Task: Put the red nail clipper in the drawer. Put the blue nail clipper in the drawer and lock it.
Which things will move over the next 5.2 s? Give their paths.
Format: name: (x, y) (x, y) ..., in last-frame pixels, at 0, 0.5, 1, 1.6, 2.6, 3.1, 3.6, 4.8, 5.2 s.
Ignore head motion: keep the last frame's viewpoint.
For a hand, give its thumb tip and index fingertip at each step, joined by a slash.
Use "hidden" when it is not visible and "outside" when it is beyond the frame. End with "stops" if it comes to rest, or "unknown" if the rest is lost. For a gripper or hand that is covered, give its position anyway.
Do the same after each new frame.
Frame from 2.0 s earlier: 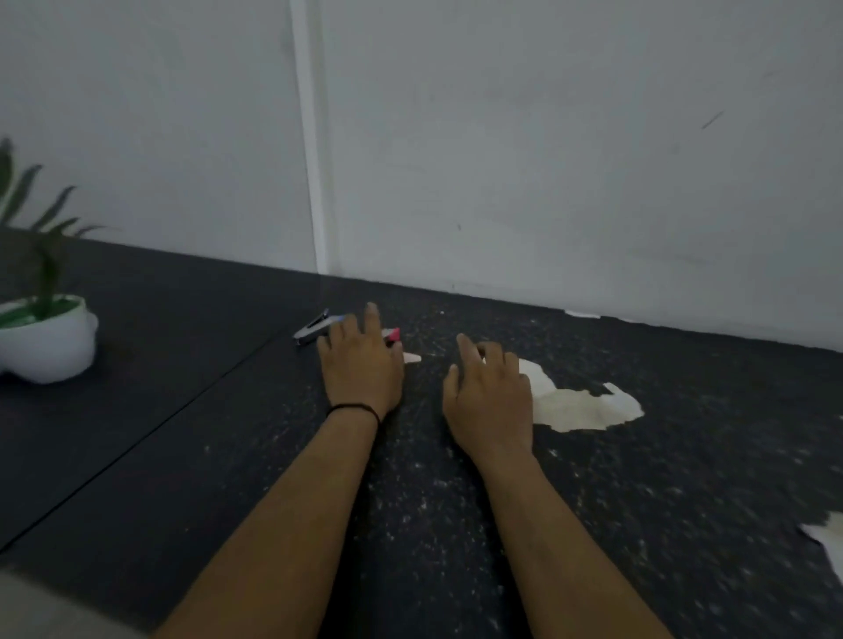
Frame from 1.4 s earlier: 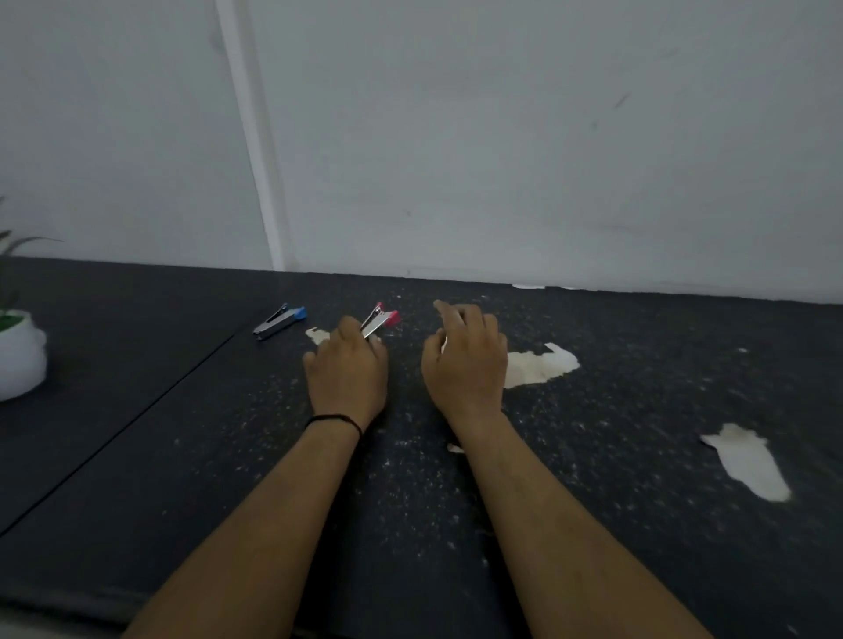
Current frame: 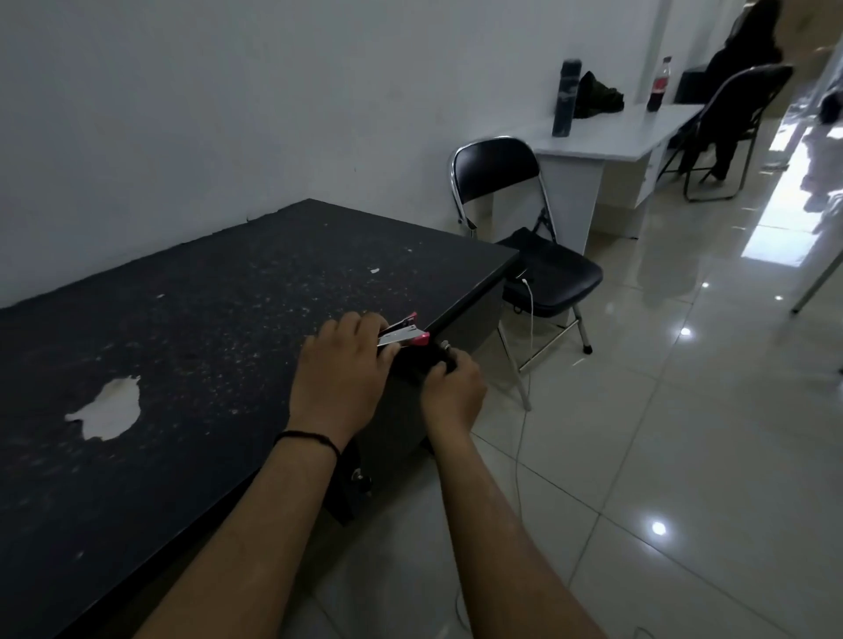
red and silver nail clipper (stapler-like): (400, 333) (402, 341) (405, 343) (414, 349) hidden hidden (445, 386) stops
black desk drawer: (412, 382) (447, 384) (454, 380) (431, 386) stops
bunch of keys with black heads: (445, 353) (474, 377) (486, 386) hidden (477, 394) stops
left hand: (392, 342)/(379, 330) (391, 348)/(378, 335) (392, 351)/(381, 335) (395, 353)/(395, 329) (374, 344)/(376, 322) (371, 345)/(376, 322) (301, 345)/(302, 322) outside outside
right hand: (449, 364)/(449, 351) (479, 387)/(477, 375) (492, 396)/(489, 385) (426, 365)/(427, 318) (449, 372)/(469, 366) (430, 362)/(444, 354) (335, 317)/(345, 288) outside outside

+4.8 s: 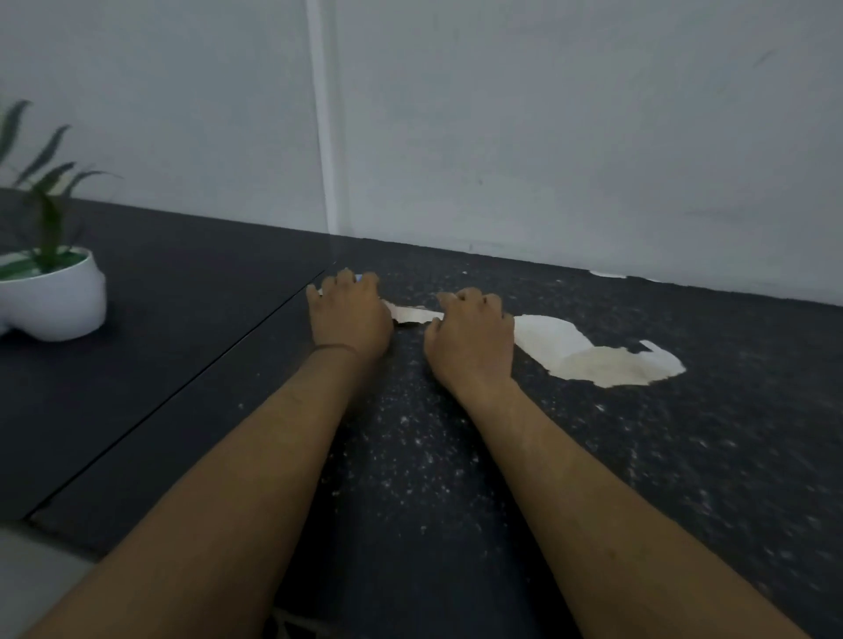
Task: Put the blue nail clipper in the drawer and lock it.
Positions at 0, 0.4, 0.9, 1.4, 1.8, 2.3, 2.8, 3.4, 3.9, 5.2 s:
blue and silver nail clipper (stapler-like): hidden (371, 286) (378, 275) (690, 325) outside hidden outside outside outside hidden
left hand: (377, 301)/(367, 287) (363, 301)/(362, 283) (376, 285)/(364, 275) (699, 359)/(683, 305) outside unknown
right hand: (438, 320)/(443, 299) (428, 324)/(439, 324) (448, 317)/(449, 299) (767, 350)/(765, 309) outside unknown

